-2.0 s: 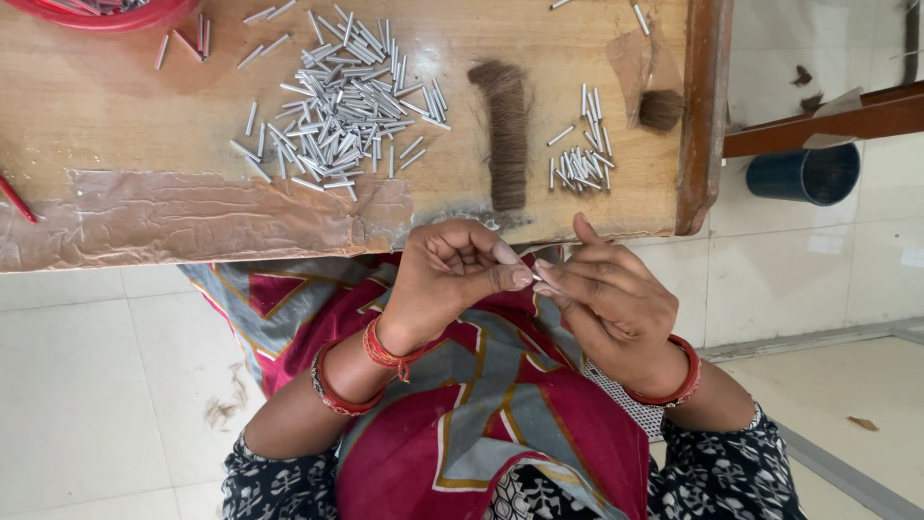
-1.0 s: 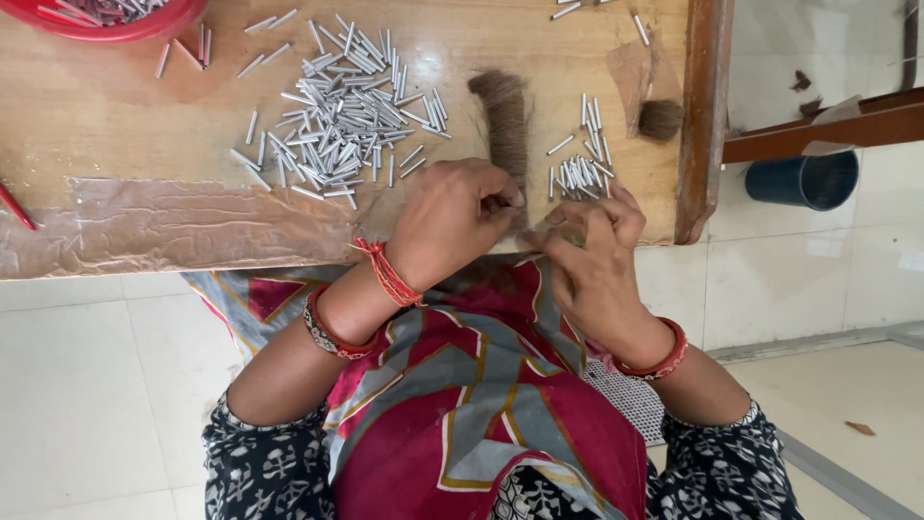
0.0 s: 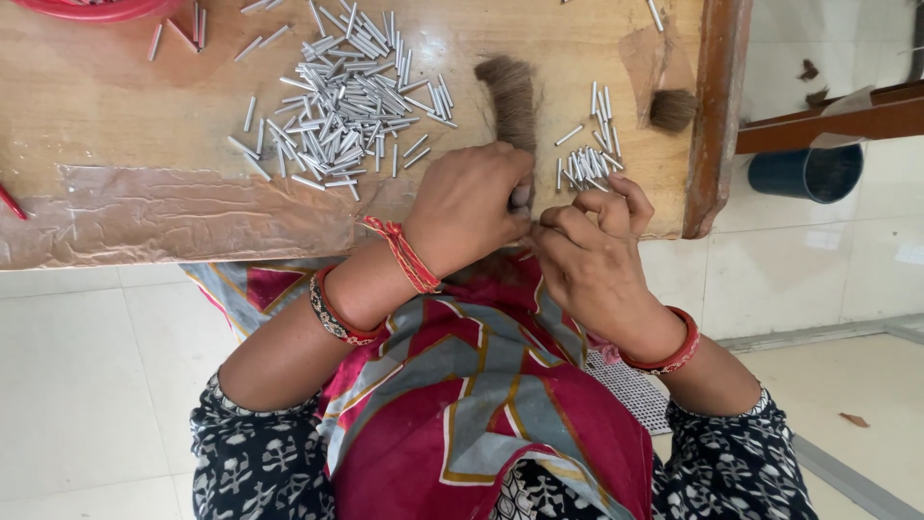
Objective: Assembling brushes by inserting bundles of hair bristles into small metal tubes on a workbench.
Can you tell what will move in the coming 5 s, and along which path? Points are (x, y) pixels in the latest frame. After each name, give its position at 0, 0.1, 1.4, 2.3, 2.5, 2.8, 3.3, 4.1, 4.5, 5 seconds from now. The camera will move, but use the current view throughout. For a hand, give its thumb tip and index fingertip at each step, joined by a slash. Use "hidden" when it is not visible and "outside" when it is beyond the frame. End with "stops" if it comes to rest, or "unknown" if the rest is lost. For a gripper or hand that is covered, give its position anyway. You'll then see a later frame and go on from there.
small metal tube: (416, 144) (416, 144) (416, 144) (504, 212) (524, 228) (537, 279) (535, 281) (538, 261) (536, 270) (530, 262)
left hand: (521, 219)/(509, 195) (520, 208)/(512, 184) (514, 269)/(515, 266) (442, 171)/(436, 153) (518, 245)/(528, 206) (523, 262)/(523, 252) (517, 266)/(519, 260) (518, 256)/(509, 244) (524, 253)/(522, 246) (528, 243)/(523, 234)
right hand: (542, 247)/(533, 237) (542, 248)/(533, 236) (530, 282)/(529, 247) (554, 265)/(547, 251) (562, 269)/(550, 260) (554, 281)/(555, 272) (547, 285)/(548, 271) (538, 277)/(546, 228) (554, 279)/(551, 250) (548, 260)/(540, 245)

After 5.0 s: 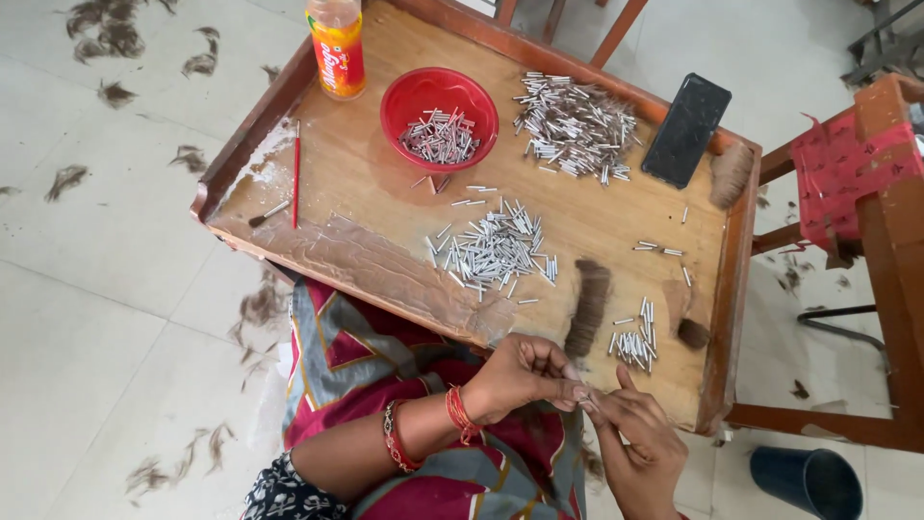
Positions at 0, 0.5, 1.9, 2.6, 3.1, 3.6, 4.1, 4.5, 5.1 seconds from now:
small metal tube: (585, 400) (630, 375) hidden hidden hidden hidden hidden hidden hidden
small metal tube: (528, 302) (528, 302) (528, 302) (528, 302) (528, 302) (528, 302) (583, 358) (605, 425) (601, 428)
left hand: (576, 388)/(572, 379) (563, 359)/(569, 325) (587, 377)/(590, 358) (569, 371)/(562, 358) (570, 408)/(571, 404) (577, 410)/(578, 413) (552, 356)/(561, 346) (584, 409)/(589, 395) (583, 413)/(580, 408)
right hand: (593, 406)/(592, 391) (635, 395)/(633, 375) (589, 407)/(590, 399) (584, 410)/(584, 395) (584, 429)/(593, 411) (601, 425)/(601, 410) (606, 428)/(607, 412) (603, 437)/(610, 426) (597, 434)/(605, 421)

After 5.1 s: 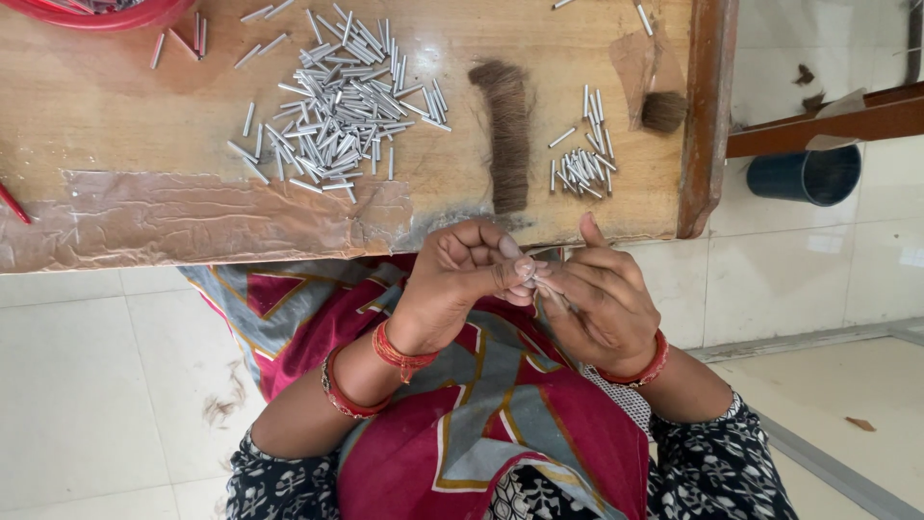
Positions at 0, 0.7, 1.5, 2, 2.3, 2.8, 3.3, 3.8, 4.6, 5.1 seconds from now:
small metal tube: (436, 124) (436, 124) (436, 124) (436, 124) (436, 124) (436, 124) (436, 124) (436, 124) (498, 191) (539, 234)
left hand: (519, 265)/(517, 258) (515, 264)/(509, 250) (509, 199)/(512, 183) (518, 205)/(515, 182) (517, 214)/(515, 191) (516, 195)/(512, 176) (479, 225)/(470, 216) (504, 264)/(504, 257) (427, 124)/(429, 128) (523, 248)/(536, 226)
right hand: (543, 281)/(542, 267) (534, 288)/(544, 241) (564, 245)/(531, 226) (544, 247)/(532, 227) (537, 238)/(534, 231) (534, 241)/(532, 232) (530, 251)/(524, 235) (533, 271)/(530, 257) (561, 265)/(544, 243) (558, 266)/(552, 257)

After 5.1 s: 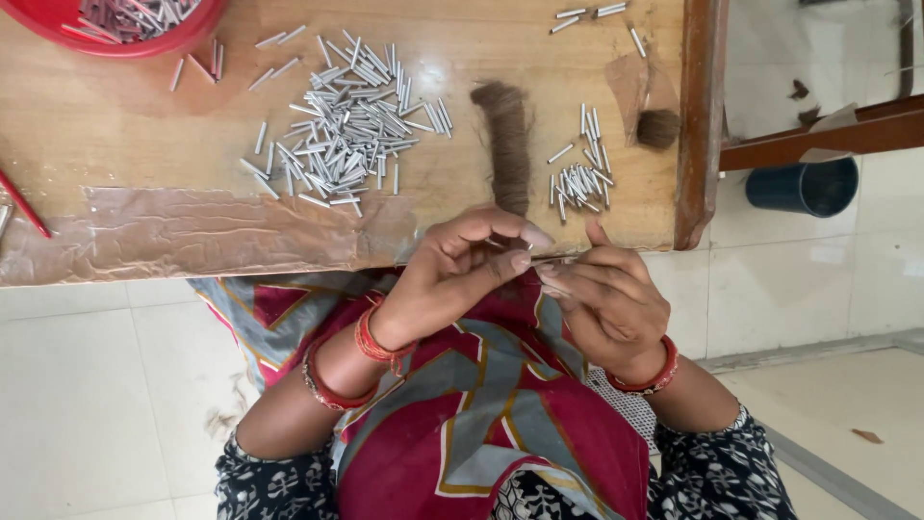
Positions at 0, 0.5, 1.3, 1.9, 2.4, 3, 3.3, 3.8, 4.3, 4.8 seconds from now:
small metal tube: (530, 248) (540, 284) (558, 273) (574, 274) (565, 303) hidden hidden hidden hidden hidden
left hand: (521, 262)/(533, 242) (524, 270)/(523, 262) (536, 267)/(538, 259) (547, 273)/(547, 262) (558, 277)/(559, 266) (503, 261)/(496, 188) (516, 225)/(507, 177) (525, 230)/(524, 216) (522, 236)/(525, 215) (521, 226)/(522, 204)
right hand: (556, 281)/(550, 272) (553, 287)/(554, 277) (580, 261)/(568, 244) (600, 261)/(592, 242) (572, 291)/(568, 280) (574, 265)/(541, 247) (579, 256)/(540, 236) (546, 261)/(541, 250) (543, 260)/(536, 256) (542, 282)/(533, 271)

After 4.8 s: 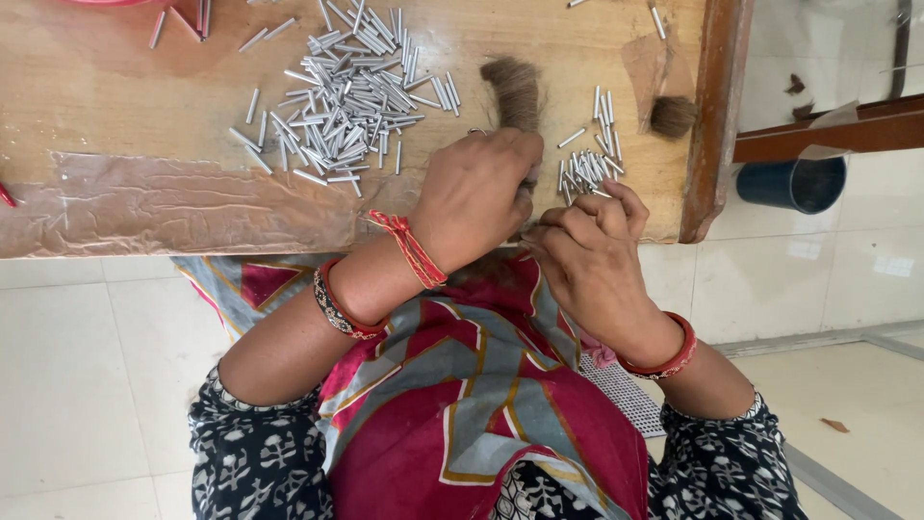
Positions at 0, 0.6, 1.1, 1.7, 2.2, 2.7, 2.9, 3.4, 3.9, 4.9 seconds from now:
small metal tube: (399, 156) (399, 156) (399, 156) (399, 156) (499, 190) (542, 268) (544, 270) (540, 251) (544, 255) (538, 245)
left hand: (519, 192)/(521, 168) (489, 229)/(480, 216) (504, 255)/(507, 242) (475, 211)/(475, 202) (480, 207)/(485, 182) (523, 251)/(523, 241) (525, 254)/(521, 248) (518, 245)/(514, 231) (525, 253)/(518, 235) (523, 237)/(516, 228)
right hand: (537, 250)/(530, 239) (528, 254)/(526, 239) (534, 266)/(537, 241) (554, 256)/(545, 242) (551, 263)/(547, 249) (552, 273)/(557, 261) (546, 275)/(552, 264) (552, 261)/(551, 242) (549, 273)/(556, 241) (546, 250)/(545, 236)

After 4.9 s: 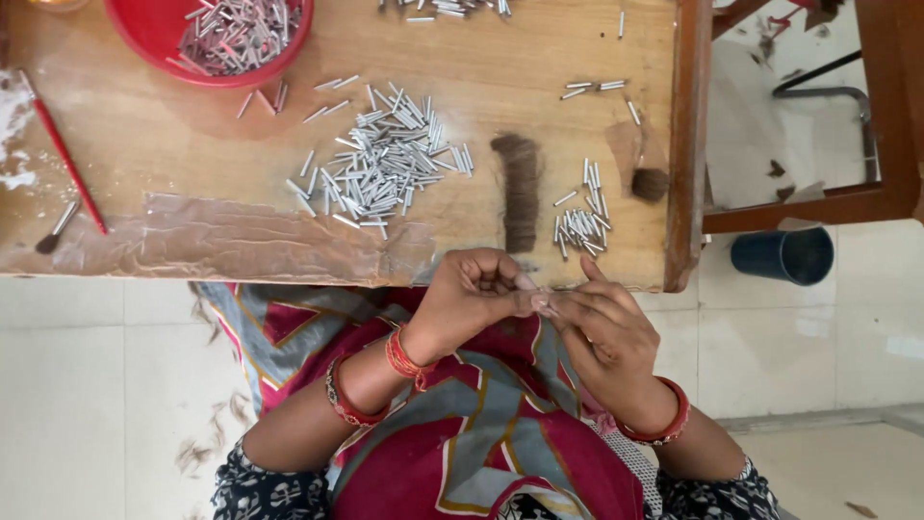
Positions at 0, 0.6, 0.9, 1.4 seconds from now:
left hand: (533, 298)/(527, 291) (544, 190)/(543, 163) (532, 223)/(545, 185) (510, 265)/(502, 219)
right hand: (553, 310)/(552, 296) (575, 288)/(543, 266) (581, 263)/(587, 232) (612, 263)/(622, 240)

